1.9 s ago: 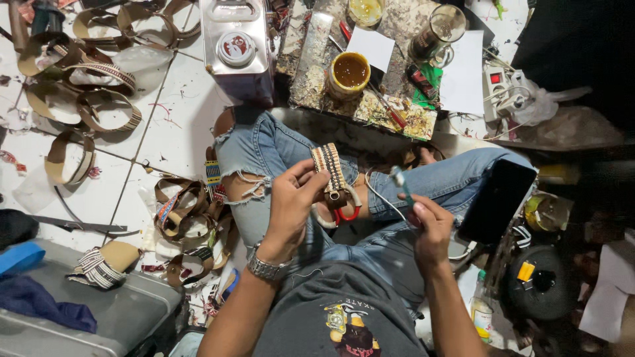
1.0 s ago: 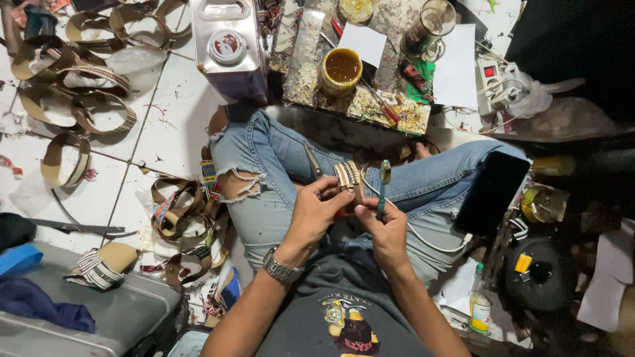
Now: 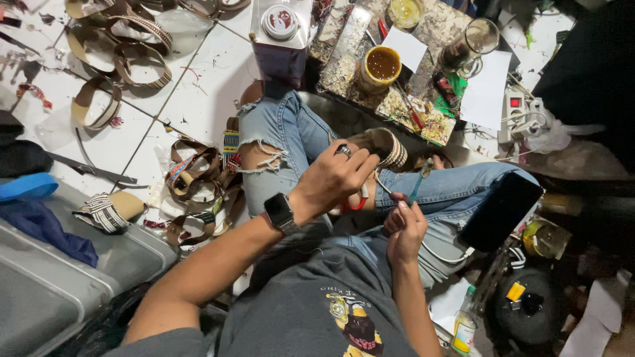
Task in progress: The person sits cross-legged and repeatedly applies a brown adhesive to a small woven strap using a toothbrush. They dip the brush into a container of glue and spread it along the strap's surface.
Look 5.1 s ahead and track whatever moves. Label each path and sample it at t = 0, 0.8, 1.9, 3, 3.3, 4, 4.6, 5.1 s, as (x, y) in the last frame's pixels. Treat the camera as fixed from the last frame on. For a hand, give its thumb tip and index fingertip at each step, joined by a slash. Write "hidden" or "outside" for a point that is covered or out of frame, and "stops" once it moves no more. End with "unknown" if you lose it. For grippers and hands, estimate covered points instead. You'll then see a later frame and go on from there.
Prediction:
brown strap with woven striped band: (381, 149) (379, 163) (373, 131) (365, 145) (349, 142) (350, 138) (345, 138) (345, 138)
teal toothbrush: (418, 185) (416, 184) (414, 178) (407, 172) (400, 170) (410, 80) (403, 71) (417, 94)
left hand: (363, 159)/(366, 164) (371, 167)/(371, 168) (374, 146)/(372, 136) (368, 147)/(367, 141) (351, 147)/(350, 146) (350, 144)/(351, 144) stops
right hand: (401, 204)/(394, 194) (400, 205)/(393, 195) (403, 202)/(396, 190) (411, 192)/(395, 183) (405, 189)/(394, 181) (424, 101)/(421, 88) (422, 92)/(416, 85) (432, 118)/(428, 107)

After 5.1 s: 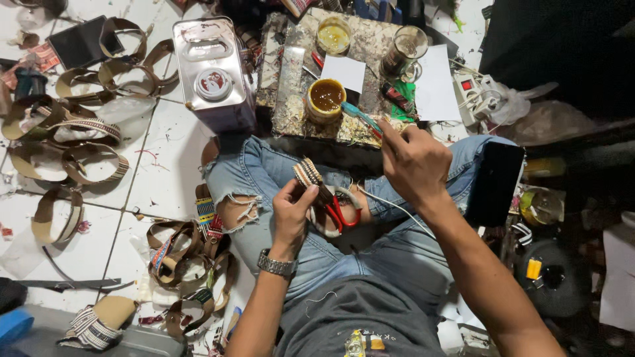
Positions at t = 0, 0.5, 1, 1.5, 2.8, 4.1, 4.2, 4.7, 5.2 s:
brown strap with woven striped band: (311, 178) (330, 187) (355, 203) (353, 206) (353, 202) (346, 199) (347, 201) (343, 200) (341, 200)
teal toothbrush: (364, 119) (390, 193) (393, 214) (391, 212) (392, 208) (391, 222) (392, 217) (387, 219) (389, 225)
left hand: (318, 186)/(314, 179) (334, 186)/(330, 186) (358, 201)/(356, 203) (354, 204)/(350, 204) (356, 201)/(352, 198) (347, 199)/(344, 195) (348, 199)/(345, 196) (343, 196)/(342, 192) (341, 196)/(340, 190)
right hand: (387, 137)/(378, 128) (406, 210)/(391, 203) (407, 227)/(398, 213) (407, 222)/(400, 210) (411, 218)/(405, 204) (412, 226)/(405, 216) (414, 222)/(405, 212) (408, 225)/(399, 216) (412, 229)/(404, 219)

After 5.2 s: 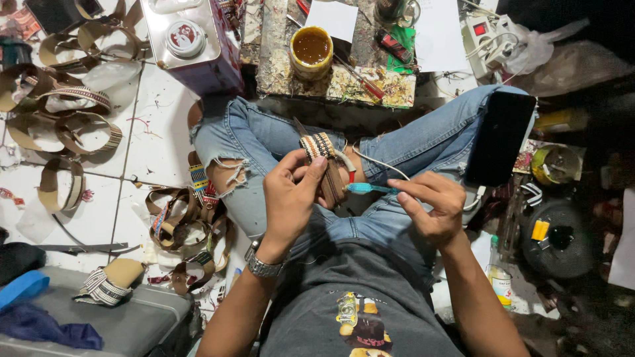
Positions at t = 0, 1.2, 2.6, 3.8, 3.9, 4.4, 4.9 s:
brown strap with woven striped band: (322, 164) (319, 163) (277, 154) (276, 158) (279, 157) (252, 158) (266, 167)
teal toothbrush: (374, 188) (368, 189) (370, 102) (367, 147) (382, 138) (355, 52) (321, 43)
left hand: (322, 159)/(322, 153) (317, 157)/(317, 154) (267, 158)/(270, 157) (275, 158)/(274, 155) (279, 160)/(278, 157) (238, 155)/(237, 153) (259, 160)/(257, 159)
right hand: (398, 192)/(390, 181) (394, 193)/(387, 185) (385, 122)/(383, 112) (388, 167)/(374, 164) (403, 161)/(395, 154) (381, 73)/(377, 62) (347, 62)/(339, 58)

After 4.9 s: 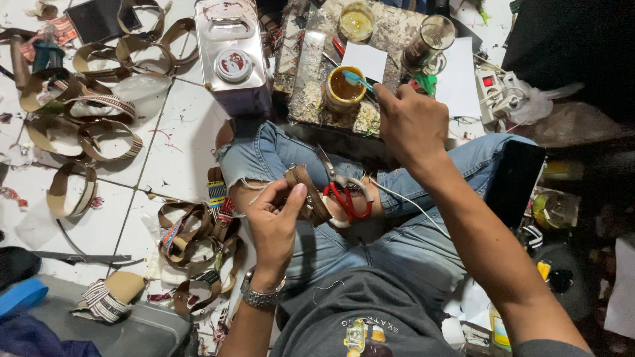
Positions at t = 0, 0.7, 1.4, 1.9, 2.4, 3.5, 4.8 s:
brown strap with woven striped band: (307, 191) (317, 191) (319, 192) (330, 186) (355, 193) (351, 189) (349, 188)
teal toothbrush: (363, 82) (386, 78) (381, 82) (395, 125) (396, 196) (397, 202) (396, 196)
left hand: (302, 184)/(298, 182) (312, 185)/(310, 185) (317, 186)/(315, 189) (335, 182)/(323, 173) (357, 194)/(344, 174) (352, 191)/(341, 171) (353, 190)/(338, 170)
right hand: (386, 101)/(379, 97) (405, 98)/(401, 91) (405, 103)/(396, 94) (412, 144)/(407, 132) (408, 207)/(401, 195) (416, 211)/(408, 201) (416, 207)/(410, 198)

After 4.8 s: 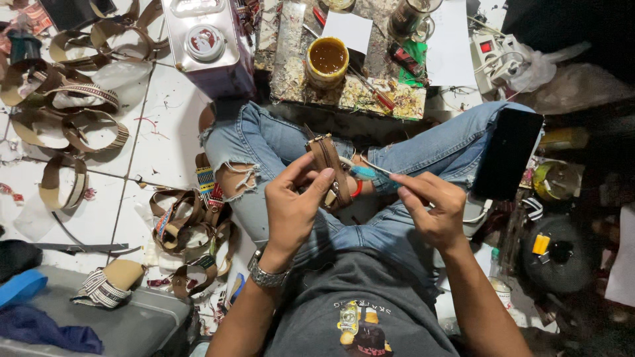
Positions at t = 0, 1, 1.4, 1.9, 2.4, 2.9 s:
brown strap with woven striped band: (328, 169) (325, 166) (323, 167) (323, 165) (335, 171) (342, 184)
teal toothbrush: (378, 175) (374, 180) (373, 188) (374, 190) (367, 176) (383, 159)
left hand: (332, 171)/(318, 151) (327, 166)/(312, 144) (325, 166)/(312, 143) (323, 167)/(311, 146) (339, 174)/(326, 152) (343, 189)/(332, 162)
right hand: (399, 186)/(392, 176) (395, 190)/(386, 180) (397, 194)/(390, 184) (397, 194)/(388, 187) (366, 192)/(357, 179) (399, 175)/(385, 170)

